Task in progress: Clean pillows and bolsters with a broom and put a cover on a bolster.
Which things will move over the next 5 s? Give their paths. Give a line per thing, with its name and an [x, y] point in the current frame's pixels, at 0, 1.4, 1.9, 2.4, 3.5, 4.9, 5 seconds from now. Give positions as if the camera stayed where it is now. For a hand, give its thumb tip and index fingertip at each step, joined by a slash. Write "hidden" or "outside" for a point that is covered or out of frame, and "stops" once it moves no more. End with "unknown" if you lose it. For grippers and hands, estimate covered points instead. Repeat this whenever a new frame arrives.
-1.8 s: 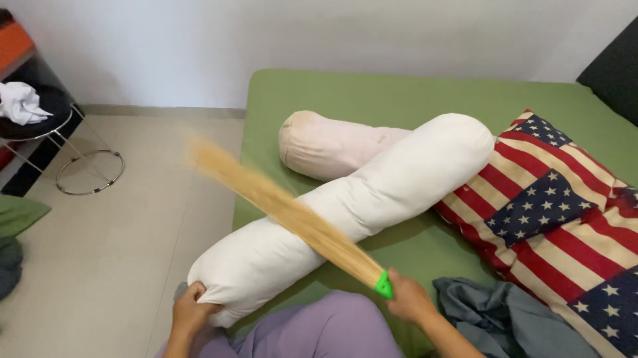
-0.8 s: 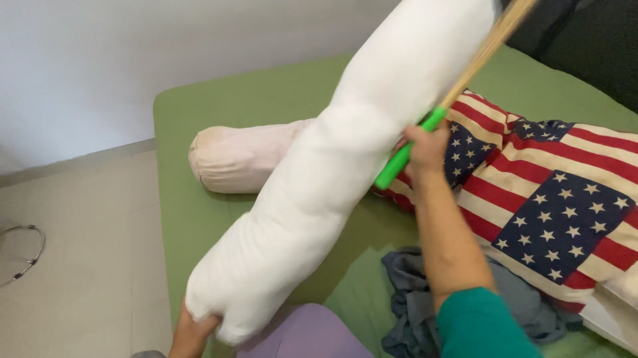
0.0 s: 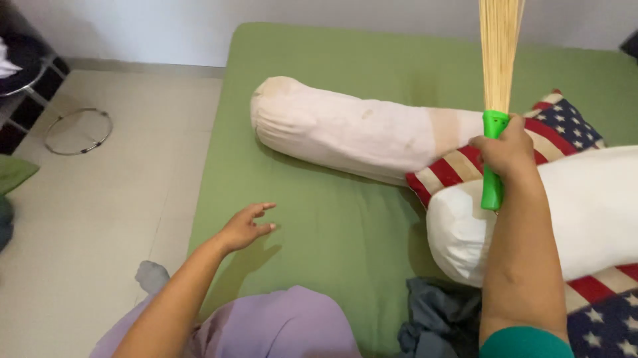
stick broom with green handle: [497, 70] [471, 118] [467, 165] [417, 175] [445, 134] [303, 126] [382, 115]
stained pale pink bolster: [384, 139] [377, 152] [269, 193] [277, 195] [256, 182] [246, 176] [244, 173]
left hand: [273, 228]/[274, 205] [264, 198]/[268, 190] [100, 282]/[87, 276] [86, 314]/[80, 309] [167, 276]/[166, 262] [168, 269]/[147, 239] [167, 268]/[145, 238]
right hand: [475, 136]/[506, 116] [442, 183]/[454, 170] [430, 194]/[429, 194] [363, 185]/[365, 179] [390, 177]/[409, 174] [331, 226]/[342, 204] [339, 207]/[354, 195]

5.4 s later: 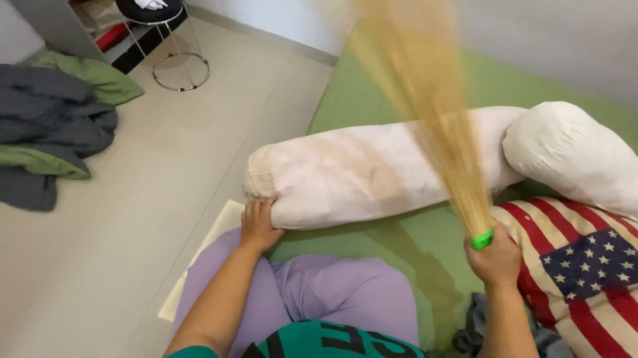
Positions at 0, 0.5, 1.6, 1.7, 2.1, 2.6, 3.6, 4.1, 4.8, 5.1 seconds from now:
stick broom with green handle: [444, 139] [372, 174] [434, 187] [432, 186] [454, 171] [527, 136] [322, 73] [476, 63] [515, 110] [315, 167]
stained pale pink bolster: [389, 169] [392, 167] [393, 169] [387, 167] [392, 164] [403, 193] [356, 225] [348, 177] [328, 155] [320, 146]
left hand: [281, 230]/[274, 199] [291, 231]/[278, 200] [320, 179]/[296, 139] [316, 188]/[290, 152] [288, 176]/[258, 158] [257, 175]/[262, 174] [116, 324]/[115, 300] [217, 258]/[215, 252] [224, 264]/[222, 257] [213, 251]/[206, 243]
right hand: [468, 236]/[483, 221] [448, 267]/[460, 247] [434, 278]/[438, 265] [439, 287]/[444, 274] [435, 267]/[454, 264] [475, 235]/[490, 226] [403, 150]/[410, 138] [474, 152]/[503, 146] [440, 193]/[458, 188] [393, 242]/[398, 223]

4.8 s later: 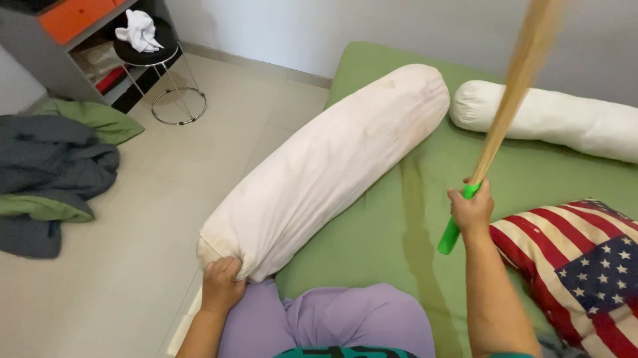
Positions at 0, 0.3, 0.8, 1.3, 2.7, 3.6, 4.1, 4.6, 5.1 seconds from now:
stick broom with green handle: [506, 109] [323, 176] [312, 177] [335, 178] [493, 169] [594, 66] [458, 136] [378, 172] [364, 167]
stained pale pink bolster: [334, 164] [326, 156] [326, 157] [326, 164] [375, 203] [370, 160] [352, 172] [355, 160] [353, 162]
left hand: [242, 275]/[240, 268] [231, 263]/[223, 255] [232, 254]/[222, 239] [249, 224]/[223, 216] [262, 248]/[249, 241] [291, 246]/[273, 253] [293, 259]/[277, 243] [299, 260]/[258, 232] [295, 259]/[258, 234]
right hand: [443, 193]/[461, 186] [403, 243]/[406, 224] [395, 240]/[400, 224] [398, 247]/[402, 227] [442, 190]/[445, 197] [521, 125]/[550, 110] [450, 224]/[462, 214] [439, 257]/[448, 235] [434, 247]/[442, 222]

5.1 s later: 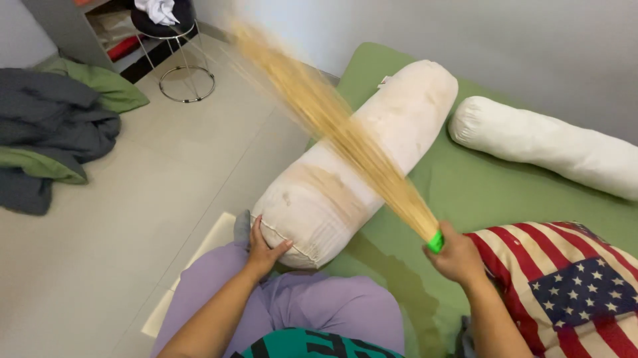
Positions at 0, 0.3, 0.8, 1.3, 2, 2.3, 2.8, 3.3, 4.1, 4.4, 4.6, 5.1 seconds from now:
stick broom with green handle: [369, 164] [358, 195] [358, 173] [381, 169] [509, 99] [508, 129] [604, 240] [492, 215] [458, 245] stops
slim white bolster: [553, 144] [553, 144] [553, 144] [553, 144] [553, 144] outside [455, 196] stops
stained pale pink bolster: [359, 159] [362, 156] [373, 153] [380, 158] [383, 154] [385, 153] [388, 150] [420, 160] [389, 202] stops
gray fabric bolster cover: [533, 343] [533, 343] [533, 343] [533, 343] [533, 343] [533, 343] [533, 343] [533, 343] [633, 355] [361, 246] [301, 195] [202, 197]
left hand: [290, 244]/[258, 215] [276, 232]/[253, 213] [272, 212]/[265, 195] [281, 242]/[267, 214] unknown
right hand: [425, 248]/[437, 226] [404, 268]/[410, 246] [400, 252]/[410, 224] [416, 242]/[423, 220] [507, 111]/[494, 113] [508, 143]/[491, 147] [509, 285]/[532, 286] [454, 274]/[482, 263] outside [454, 232]/[455, 226] [380, 161]/[378, 154] [312, 194]/[321, 167]

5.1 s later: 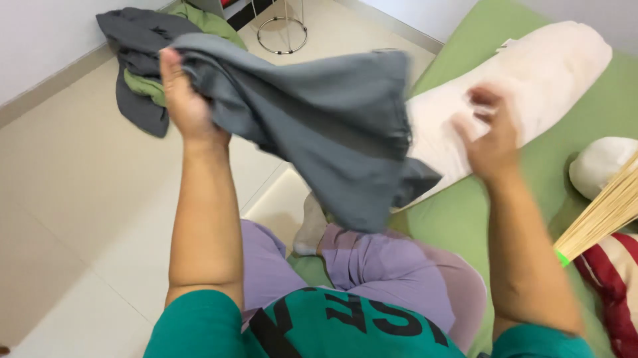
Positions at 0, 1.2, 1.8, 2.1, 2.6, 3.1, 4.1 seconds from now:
gray fabric bolster cover: [319, 119] [396, 152] [366, 206] [361, 207] [366, 195] [385, 208] [364, 196]
left hand: [170, 56]/[190, 47] [332, 147]/[323, 165] [352, 236]/[344, 230] [345, 203]/[333, 173] [382, 256]/[390, 249] [369, 213]/[366, 193] [345, 173]/[356, 167]
right hand: [446, 126]/[468, 95] [465, 194]/[469, 160] [421, 229]/[413, 225] [391, 253]/[386, 244] [389, 215]/[396, 184] [436, 185]/[433, 167] [386, 207]/[378, 160]

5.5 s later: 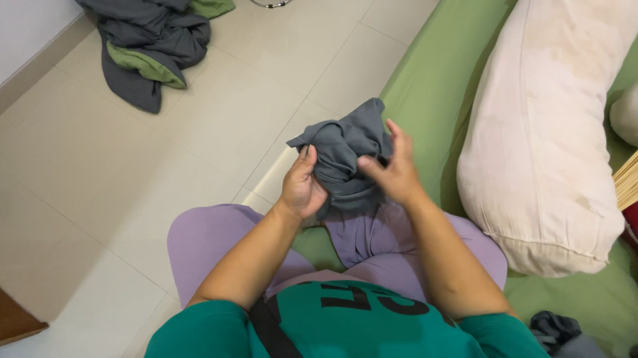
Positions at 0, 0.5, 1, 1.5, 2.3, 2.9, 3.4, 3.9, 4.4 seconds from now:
gray fabric bolster cover: [344, 159] [358, 150] [340, 165] [339, 167] [351, 170] [339, 171] [353, 172] [348, 170] [308, 157]
left hand: [307, 145]/[331, 136] [312, 163]/[305, 135] [312, 153]/[323, 147] [303, 146]/[320, 140] [318, 149]/[317, 151] [304, 136]/[303, 142] [354, 181]/[349, 154] [356, 186]/[353, 179] [259, 132]/[263, 137]
right hand: [369, 159]/[390, 125] [386, 152]/[401, 122] [391, 164]/[394, 137] [371, 164]/[374, 144] [401, 160]/[403, 133] [375, 158]/[378, 150] [388, 145]/[376, 144] [380, 150]/[374, 150] [397, 146]/[410, 127]

